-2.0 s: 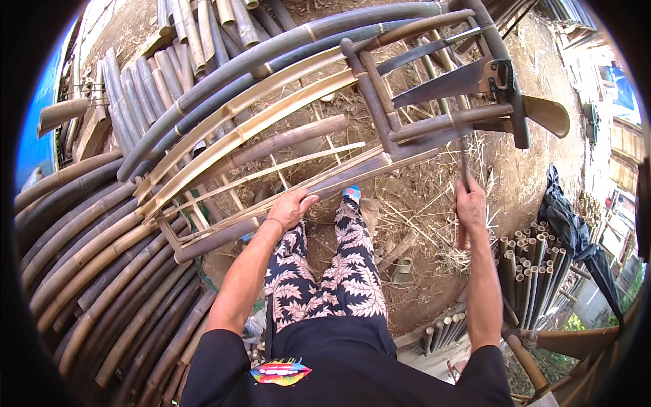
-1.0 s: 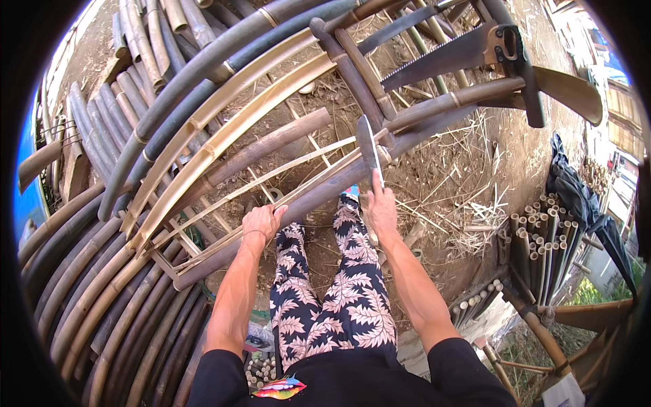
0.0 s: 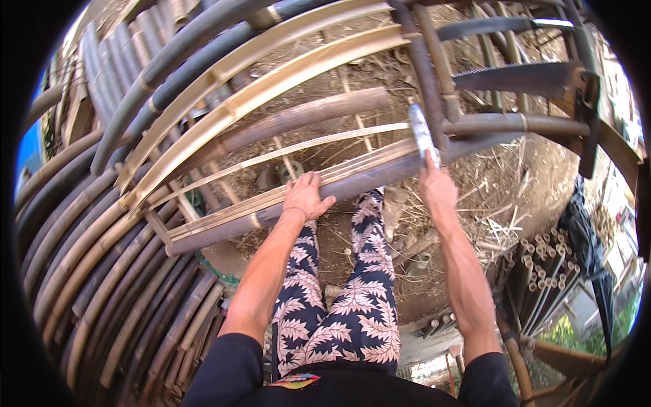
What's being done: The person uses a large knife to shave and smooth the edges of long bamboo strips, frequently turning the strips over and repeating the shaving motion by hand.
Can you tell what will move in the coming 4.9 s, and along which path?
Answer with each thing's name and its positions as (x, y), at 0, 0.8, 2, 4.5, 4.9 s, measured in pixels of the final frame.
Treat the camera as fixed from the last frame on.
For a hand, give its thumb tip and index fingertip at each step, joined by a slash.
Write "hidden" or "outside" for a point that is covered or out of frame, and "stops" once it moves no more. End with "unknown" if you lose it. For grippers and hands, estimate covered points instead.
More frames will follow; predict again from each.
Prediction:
large knife with wooden handle: (428, 151) (419, 319) (423, 355) (396, 229) (419, 284)
thin bamboo strip: (275, 154) (304, 154) outside (433, 287) (384, 346)
left hand: (332, 198)/(315, 173) (292, 167)/(288, 162) outside (480, 395)/(473, 371) outside
right hand: (426, 175)/(428, 157) (411, 322)/(423, 308) (419, 359)/(434, 345) (390, 233)/(388, 235) (426, 284)/(413, 274)

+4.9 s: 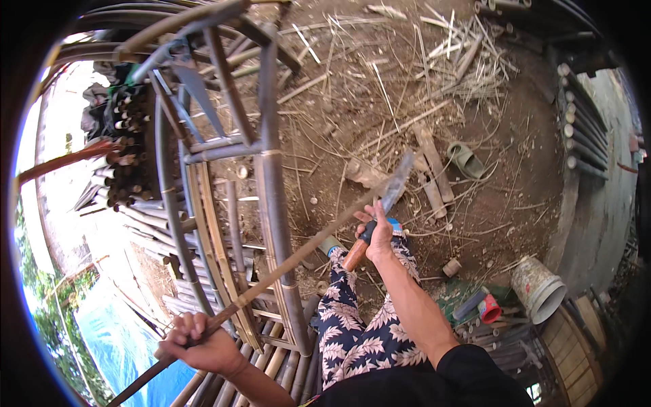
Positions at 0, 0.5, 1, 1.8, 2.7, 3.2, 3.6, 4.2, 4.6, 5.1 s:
large knife with wooden handle: (381, 209) (364, 228) (157, 337) (124, 328) (131, 368) (126, 369) hidden (155, 375) (165, 382) (124, 352)
thin bamboo strip: (242, 301) (285, 290) (193, 346) (196, 367) (150, 388) (184, 402) (203, 399) (169, 368) (177, 392) (193, 398)
left hand: (158, 343)/(184, 343) (284, 391)/(248, 357) (198, 363)/(212, 346) (203, 383)/(209, 368) (156, 399)/(162, 386) outside/(196, 397) outside/(217, 400) (165, 373)/(170, 359) (177, 399)/(177, 383) outside/(201, 393)
right hand: (379, 202)/(367, 210) (319, 254)/(324, 261) (178, 372)/(207, 338) (145, 359)/(186, 343) (152, 397)/(172, 381) (151, 404)/(182, 381) (98, 396)/(179, 365) (170, 401)/(190, 382) (169, 404)/(185, 384) (147, 382)/(168, 370)

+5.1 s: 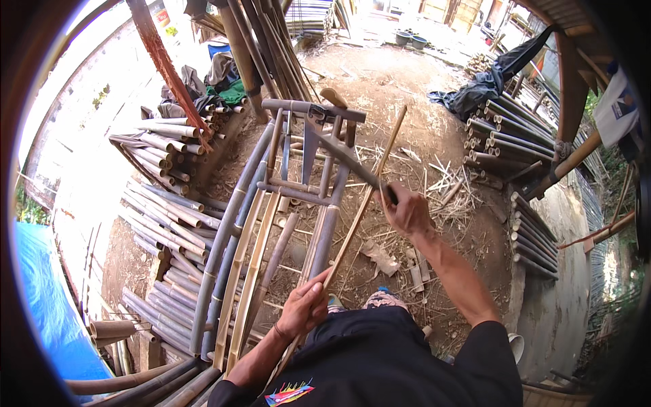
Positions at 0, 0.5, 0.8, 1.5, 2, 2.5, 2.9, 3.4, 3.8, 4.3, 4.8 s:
large knife with wooden handle: (368, 176) (475, 160) (346, 209) (409, 162) (394, 211) (415, 164) (392, 224) (414, 153) (429, 145) (393, 199) (411, 166)
thin bamboo strip: (341, 254) (327, 282) (331, 239) (399, 257) (289, 224) (389, 204) (381, 217) (394, 222) (400, 217) (389, 215) (395, 226)
left hand: (318, 281)/(331, 267) (284, 347)/(301, 336) (326, 260)/(330, 254) (402, 282)/(395, 275) (330, 225)/(317, 217) (388, 250)/(369, 236) (384, 237)/(388, 243) (386, 291)/(385, 289) (384, 294)/(384, 297) (391, 241)/(387, 236) (384, 303)/(380, 295)
right hand: (374, 192)/(389, 194) (472, 141)/(472, 158) (357, 225)/(369, 222) (416, 173)/(420, 181) (389, 217)/(387, 226) (404, 164)/(405, 171) (397, 226)/(404, 220) (421, 161)/(427, 170) (431, 154)/(438, 166) (401, 206)/(409, 205) (418, 178)/(425, 184)

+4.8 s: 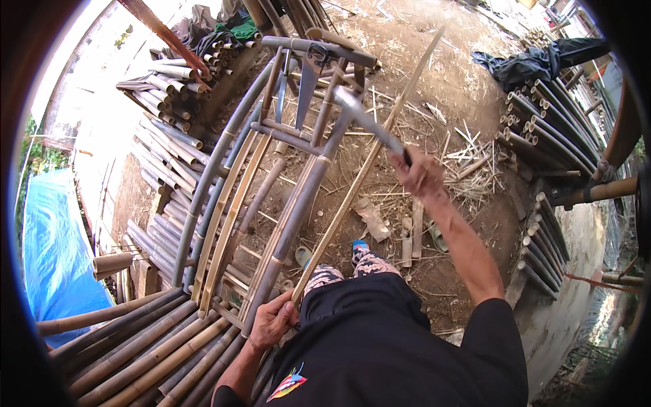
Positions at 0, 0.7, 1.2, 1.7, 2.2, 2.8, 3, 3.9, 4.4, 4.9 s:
large knife with wooden handle: (387, 137) (389, 140) (341, 181) (413, 113) (348, 168) (350, 141) (333, 167) (420, 90) (417, 114) (346, 164)
thin bamboo strip: (341, 214) (345, 198) (320, 200) (351, 205) (324, 198) (328, 173) (332, 164) (337, 229) (300, 224) (323, 218)
left hand: (292, 303)/(299, 289) (315, 269)/(325, 267) (317, 232)/(316, 225) (300, 293)/(304, 283) (311, 234)/(320, 226) (318, 183)/(330, 172) (326, 178)/(335, 167) (293, 304)/(303, 295) (299, 242)/(306, 245) (320, 233)/(323, 221)
right hand: (390, 157)/(405, 165) (377, 137)/(372, 149) (348, 190)/(370, 189) (415, 126)/(423, 142) (350, 189)/(371, 189) (358, 165)/(378, 163) (346, 188)/(366, 174) (424, 106)/(438, 117) (417, 131)/(429, 145) (350, 189)/(371, 190)

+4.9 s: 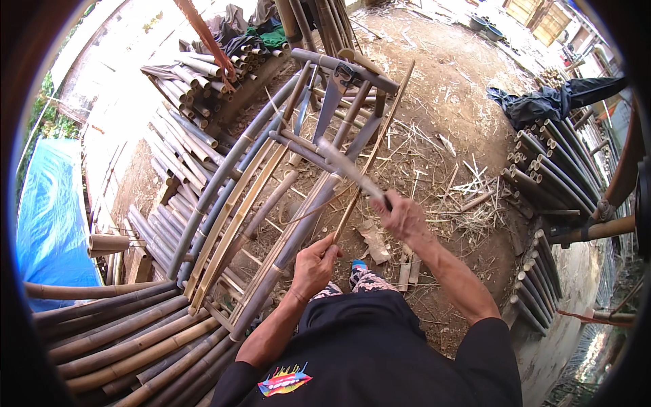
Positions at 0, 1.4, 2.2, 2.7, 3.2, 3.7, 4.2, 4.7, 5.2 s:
large knife with wooden handle: (366, 184) (415, 198) (384, 185) (450, 143) (385, 171) (386, 174) (450, 147) (477, 159) (430, 186)
thin bamboo strip: (339, 232) (345, 254) (355, 225) (352, 264) (338, 215) (355, 221) (358, 255) (349, 259) (272, 239)
left hand: (334, 246)/(338, 234) (287, 314)/(292, 305) (339, 237)/(352, 224) (305, 312)/(323, 299) (325, 245)/(331, 233) (344, 248)/(350, 236) (304, 330)/(314, 316) (280, 320)/(292, 312) (273, 242)/(273, 244)
right hand: (368, 208)/(386, 212) (431, 190)/(439, 190) (380, 208)/(395, 211) (447, 156)/(456, 170) (395, 189)/(406, 194) (383, 197)/(401, 194) (451, 155)/(461, 167) (476, 160)/(481, 168) (426, 178)/(428, 183)

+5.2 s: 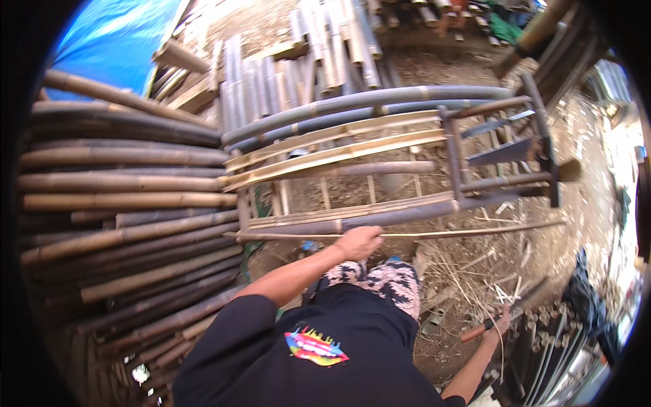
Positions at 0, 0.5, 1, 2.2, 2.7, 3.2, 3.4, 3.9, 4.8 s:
large knife with wooden handle: (503, 310) (528, 219) (498, 217) (494, 305) (458, 227) (435, 217) (438, 217) (448, 207) (421, 315)
thin bamboo strip: (381, 235) (362, 229) (351, 226) (377, 214) (376, 209) (376, 212) (377, 213) (362, 212) (362, 212)
wide brown split bamboo piece: (341, 169) (341, 169) (341, 169) (341, 169) (341, 169) (341, 169) (341, 169) (341, 169) (358, 183)
left hand: (382, 241)/(377, 237) (367, 227)/(351, 234) (341, 220)/(327, 227) (385, 211)/(377, 213) (390, 204)/(377, 209) (392, 204)/(379, 209) (392, 206)/(381, 209) (389, 223)/(383, 202) (356, 183)/(357, 171)
right hand: (509, 304)/(504, 305) (517, 219)/(516, 208) (490, 222)/(485, 208) (487, 303)/(487, 304) (455, 246)/(462, 230) (431, 230)/(437, 217) (432, 229)/(438, 217) (450, 212)/(451, 207) (414, 315)/(423, 308)

